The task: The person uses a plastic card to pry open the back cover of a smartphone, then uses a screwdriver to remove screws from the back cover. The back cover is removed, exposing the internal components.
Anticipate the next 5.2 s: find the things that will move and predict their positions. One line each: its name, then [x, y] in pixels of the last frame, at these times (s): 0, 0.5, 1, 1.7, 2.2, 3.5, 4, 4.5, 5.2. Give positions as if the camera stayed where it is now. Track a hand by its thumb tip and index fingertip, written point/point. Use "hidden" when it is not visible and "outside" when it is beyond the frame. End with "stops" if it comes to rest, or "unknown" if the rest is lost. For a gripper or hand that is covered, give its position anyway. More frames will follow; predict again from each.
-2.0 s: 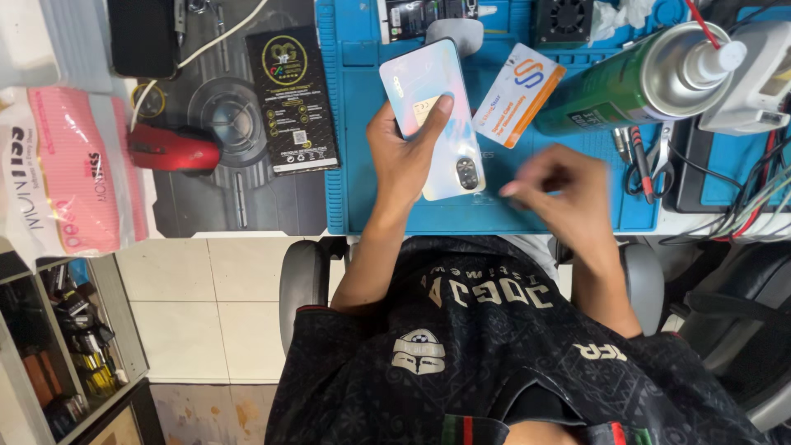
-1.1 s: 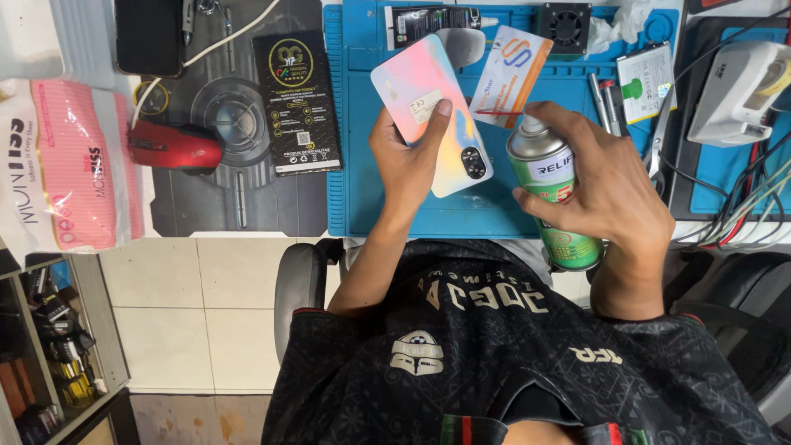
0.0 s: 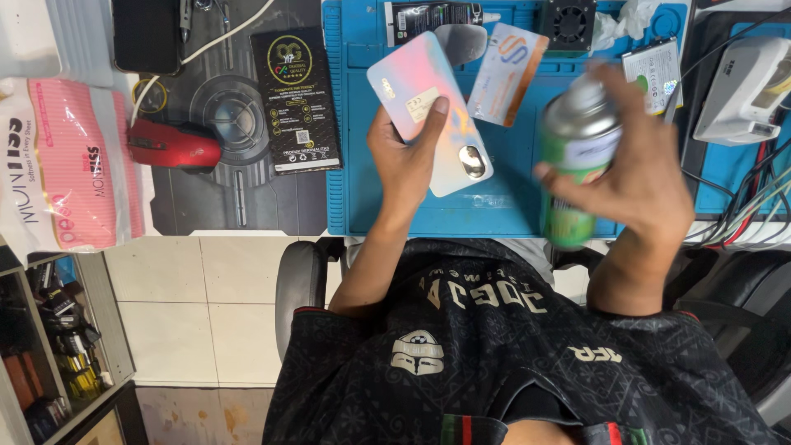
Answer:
iridescent smartphone: [431, 115] [418, 112] [429, 113] [441, 122] [452, 130] [449, 129] [454, 132] stops
white and orange plastic card: [508, 74] [491, 66] [508, 73] [528, 96] [539, 110] [528, 113] [527, 126] [528, 122] [532, 120]
green spray can: [577, 161] [607, 62] [644, 71] [660, 74] stops
left hand: [441, 103]/[433, 92] [426, 100]/[415, 91] [440, 104]/[432, 96] [453, 111]/[450, 105] [459, 108]/[462, 109] [455, 104]/[459, 110] [459, 108]/[462, 113] [458, 106]/[461, 109] [461, 108]/[463, 116]
right hand: [545, 169]/[599, 74] [565, 94]/[721, 16] [592, 97]/[759, 30] [538, 148]/[526, 150] [495, 134]/[494, 127] [487, 138]/[483, 134] [495, 159]/[493, 155] [492, 151]/[489, 147] [493, 145]/[487, 141]

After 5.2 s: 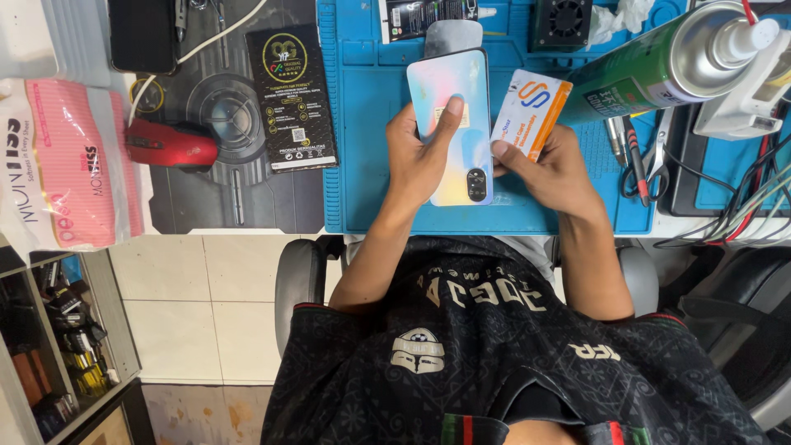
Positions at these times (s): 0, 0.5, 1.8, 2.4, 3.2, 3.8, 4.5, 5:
iridescent smartphone: [452, 127] [453, 130] [450, 117] [452, 118] [451, 119] [451, 128] [447, 124] [436, 113]
white and orange plastic card: [530, 115] [524, 129] [536, 123] [539, 124] [541, 132] [541, 144] [526, 164] [537, 145]
left hand: [458, 104]/[461, 111] [454, 105]/[461, 111] [470, 112]/[479, 107] [472, 111]/[481, 110] [467, 116]/[470, 113] [464, 130]/[466, 118] [461, 114]/[461, 116] [446, 109]/[454, 103]
right hand: [491, 141]/[485, 137] [490, 158]/[487, 154] [493, 142]/[485, 136] [496, 148]/[492, 142] [494, 151]/[490, 147] [495, 164]/[496, 159] [494, 184]/[489, 165] [503, 164]/[495, 160]

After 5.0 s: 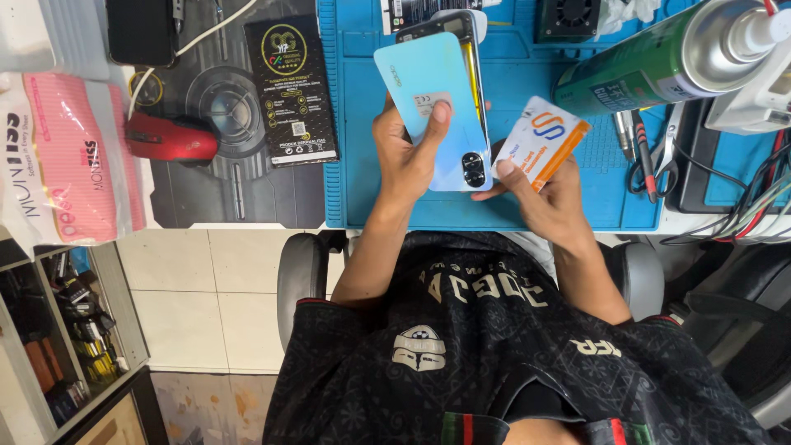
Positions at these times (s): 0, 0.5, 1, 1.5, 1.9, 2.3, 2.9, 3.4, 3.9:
iridescent smartphone: [438, 109] [444, 119] [449, 117] [460, 119] [449, 111] [448, 113] [445, 93] [407, 82] [410, 80]
white and orange plastic card: [541, 142] [551, 125] [531, 133] [560, 118] [537, 129] [532, 137] [537, 100] [498, 67] [500, 64]
green spray can: [667, 62] [667, 62] [667, 62] [667, 62] [667, 62] [667, 62] [667, 62] [589, 157] [567, 168]
left hand: [448, 105]/[456, 99] [460, 114]/[471, 107] [464, 109]/[469, 110] [474, 111]/[476, 112] [463, 105]/[467, 108] [460, 102]/[463, 105] [460, 100]/[459, 91] [424, 83]/[423, 67] [428, 83]/[426, 66]
right hand: [506, 161]/[497, 157] [505, 144]/[500, 142] [495, 158]/[493, 150] [513, 134]/[507, 134] [498, 149]/[496, 153] [492, 156]/[485, 151] [609, 98]/[779, 78] [561, 172]/[598, 101] [534, 175]/[547, 105]

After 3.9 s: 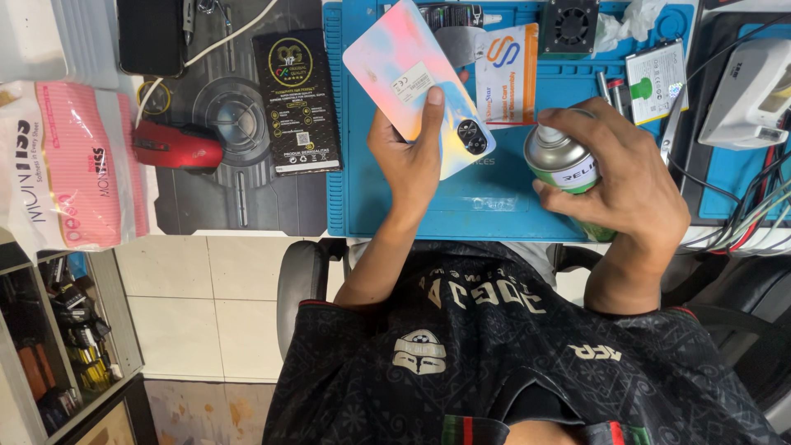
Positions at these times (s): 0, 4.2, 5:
iridescent smartphone: [419, 89] [436, 145] [436, 145]
white and orange plastic card: [507, 75] [497, 156] [497, 156]
green spray can: [571, 176] [633, 116] [634, 119]
right hand: [538, 183]/[552, 115] [596, 133]/[738, 73] [594, 135]/[738, 73]

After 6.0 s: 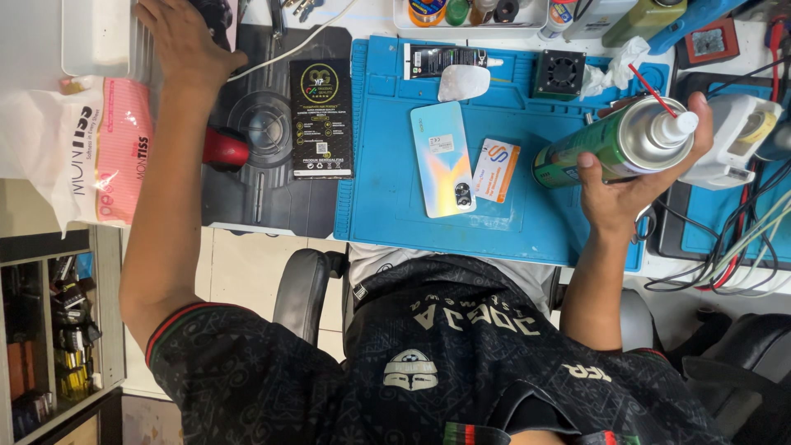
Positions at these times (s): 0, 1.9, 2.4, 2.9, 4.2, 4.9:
iridescent smartphone: [442, 159] [442, 159] [442, 159] [449, 163] [476, 135] [481, 133]
white and orange plastic card: [496, 171] [496, 171] [496, 171] [494, 169] [566, 152] [570, 161]
green spray can: [614, 143] [616, 132] [649, 147] stops
black smartphone: [215, 20] [212, 3] [253, 71] stops
left hand: [244, 57]/outside [225, 14]/outside [447, 144]/[389, 80] [471, 146]/[411, 86] [415, 112]/[502, 105] [420, 115]/[502, 102]
right hand: [581, 153]/[697, 108] [569, 149]/[687, 97] [508, 206]/[534, 187] [482, 180]/[507, 147] [524, 170]/[515, 172] [524, 181]/[519, 179]

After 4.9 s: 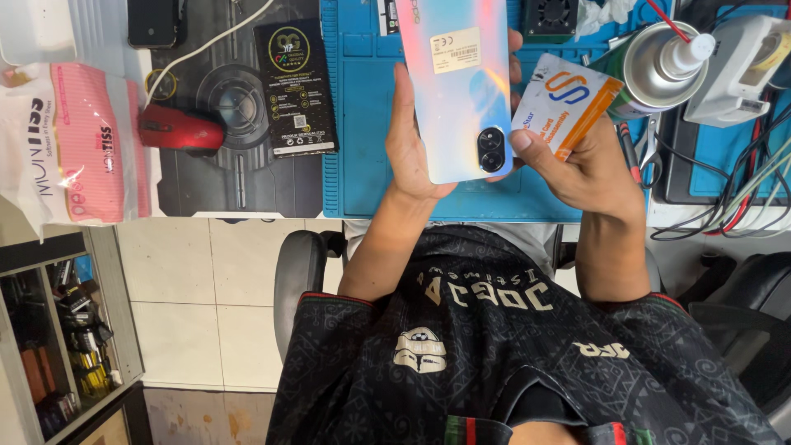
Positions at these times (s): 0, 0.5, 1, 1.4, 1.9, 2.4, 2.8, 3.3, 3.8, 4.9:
iridescent smartphone: [457, 80] [459, 73] [463, 75] [458, 73] [459, 75] [475, 66] [480, 64] [433, 55] [417, 63] [442, 61]
white and orange plastic card: [566, 105] [572, 94] [574, 106] [575, 100] [571, 98] [594, 84] [596, 90] [549, 56] [530, 46] [549, 64]
green spray can: [651, 72] [651, 72] [651, 72] [651, 72] [651, 72] [651, 72] [651, 72] [651, 72] [585, 149] [657, 67]
left hand: [390, 67]/[483, 42] [388, 55]/[495, 36] [392, 52]/[495, 26] [389, 56]/[489, 26] [390, 50]/[493, 26] [395, 46]/[502, 18] [400, 44]/[507, 12] [365, 60]/[444, 11] [366, 78]/[427, 25] [381, 62]/[448, 27]
right hand: [515, 135]/[510, 133] [521, 120]/[517, 132] [522, 136]/[520, 130] [526, 127]/[517, 119] [522, 129]/[518, 120] [535, 115]/[528, 117] [534, 128]/[532, 107] [586, 137]/[709, 117] [553, 175]/[605, 109] [595, 94]/[768, 48]

